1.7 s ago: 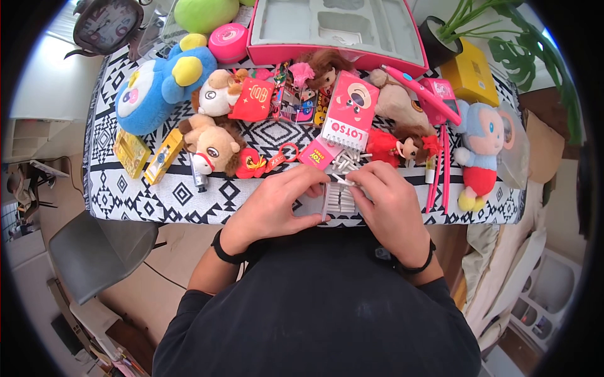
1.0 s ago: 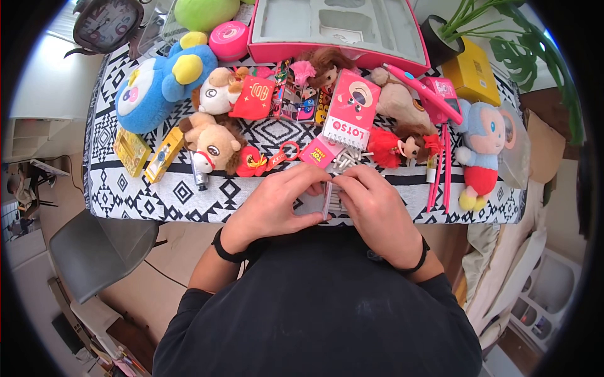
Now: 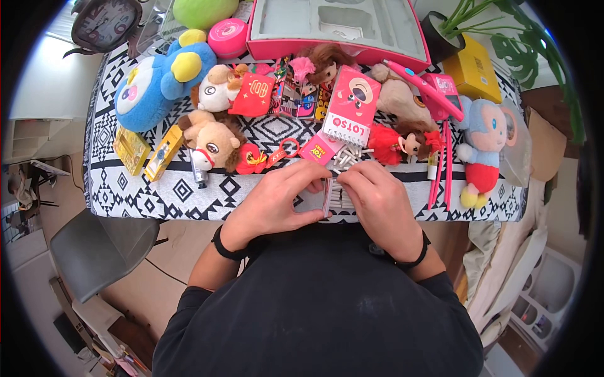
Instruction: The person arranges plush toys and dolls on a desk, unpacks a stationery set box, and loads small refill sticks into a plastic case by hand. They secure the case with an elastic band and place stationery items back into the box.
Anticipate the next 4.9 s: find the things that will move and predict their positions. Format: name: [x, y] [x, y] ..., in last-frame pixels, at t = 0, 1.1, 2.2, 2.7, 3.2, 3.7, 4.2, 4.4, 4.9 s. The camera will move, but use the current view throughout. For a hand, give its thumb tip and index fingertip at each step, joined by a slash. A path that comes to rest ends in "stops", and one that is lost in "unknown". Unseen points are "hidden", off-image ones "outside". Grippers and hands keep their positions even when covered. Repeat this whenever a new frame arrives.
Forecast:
right hand: [354, 191]/[344, 178] [350, 193]/[350, 187] [349, 194]/[351, 185] [345, 194]/[348, 189] [344, 192]/[351, 188] [357, 175]/[359, 164] [353, 171]/[355, 164] [351, 173]/[355, 165] [353, 185]/[360, 178]

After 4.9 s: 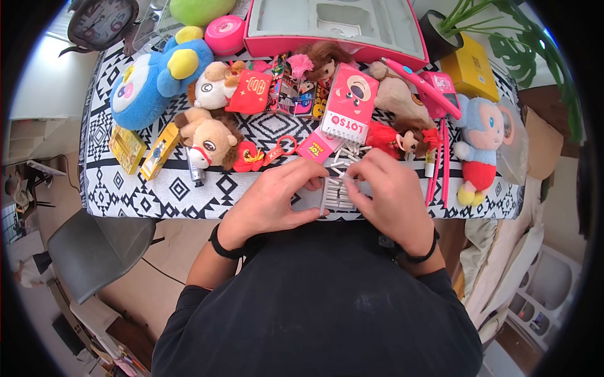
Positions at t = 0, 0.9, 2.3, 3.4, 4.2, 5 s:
clear plastic refill case: [336, 194] [339, 194] hidden [330, 187] [333, 178] [340, 185]
right hand: [351, 182]/[358, 175] [357, 170]/[360, 158] [357, 168]/[356, 159] [334, 199]/[332, 190] [341, 197]/[343, 188] [353, 168]/[357, 163]

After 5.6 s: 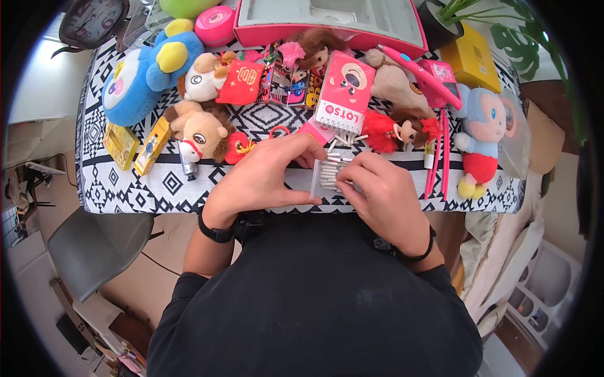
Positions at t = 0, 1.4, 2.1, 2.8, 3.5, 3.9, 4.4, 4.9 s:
right hand: [343, 184]/[347, 178] [368, 144]/[368, 131] [369, 143]/[371, 140] [329, 187]/[334, 180] [353, 151]/[357, 144] [349, 158]/[355, 155] [336, 197]/[341, 191] [359, 162]/[360, 155]

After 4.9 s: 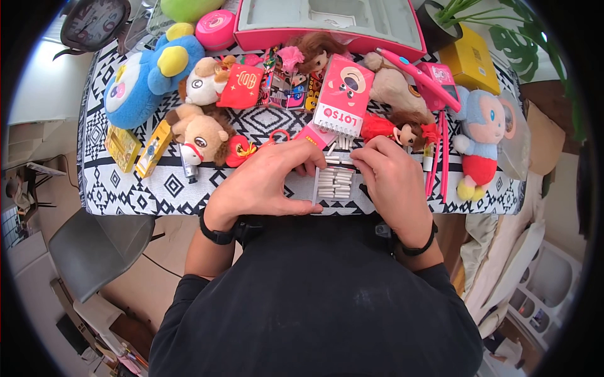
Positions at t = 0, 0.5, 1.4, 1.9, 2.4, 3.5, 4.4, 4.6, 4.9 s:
right hand: [358, 165]/[359, 158] [354, 169]/[358, 164] [351, 159]/[346, 147] [345, 154]/[353, 145] [354, 150]/[358, 146] [352, 178]/[358, 171] [351, 155]/[358, 145] [351, 152]/[357, 147] [350, 154]/[357, 150]

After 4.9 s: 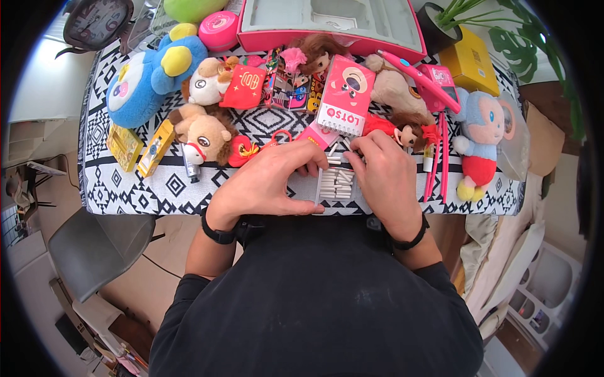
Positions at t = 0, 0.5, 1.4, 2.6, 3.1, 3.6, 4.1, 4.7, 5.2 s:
small white refill stick: hidden [351, 144] [351, 144] [351, 144] [351, 144] [352, 145] [342, 194] hidden hidden
right hand: [351, 154]/[358, 151] [352, 184]/[358, 181] [362, 197]/[361, 190] [360, 193]/[358, 186] [352, 159]/[359, 151] [358, 150]/[363, 149] [349, 195]/[353, 190] [360, 148]/[367, 145] [353, 183]/[360, 179]

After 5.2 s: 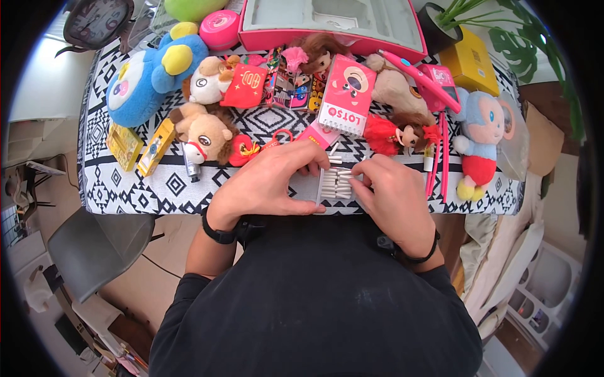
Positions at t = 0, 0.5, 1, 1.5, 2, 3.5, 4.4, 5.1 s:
small white refill stick: hidden [362, 161] [345, 186] hidden hidden hidden hidden hidden
small white refill stick: [334, 148] [334, 148] [334, 148] [334, 148] [334, 148] [337, 150] [343, 191] hidden
right hand: [355, 182]/[361, 178] [365, 162]/[376, 162] [351, 188]/[359, 184] [373, 175]/[378, 170] [375, 165]/[379, 160] [343, 155]/[346, 151] [350, 195]/[356, 190] [342, 164]/[347, 159]

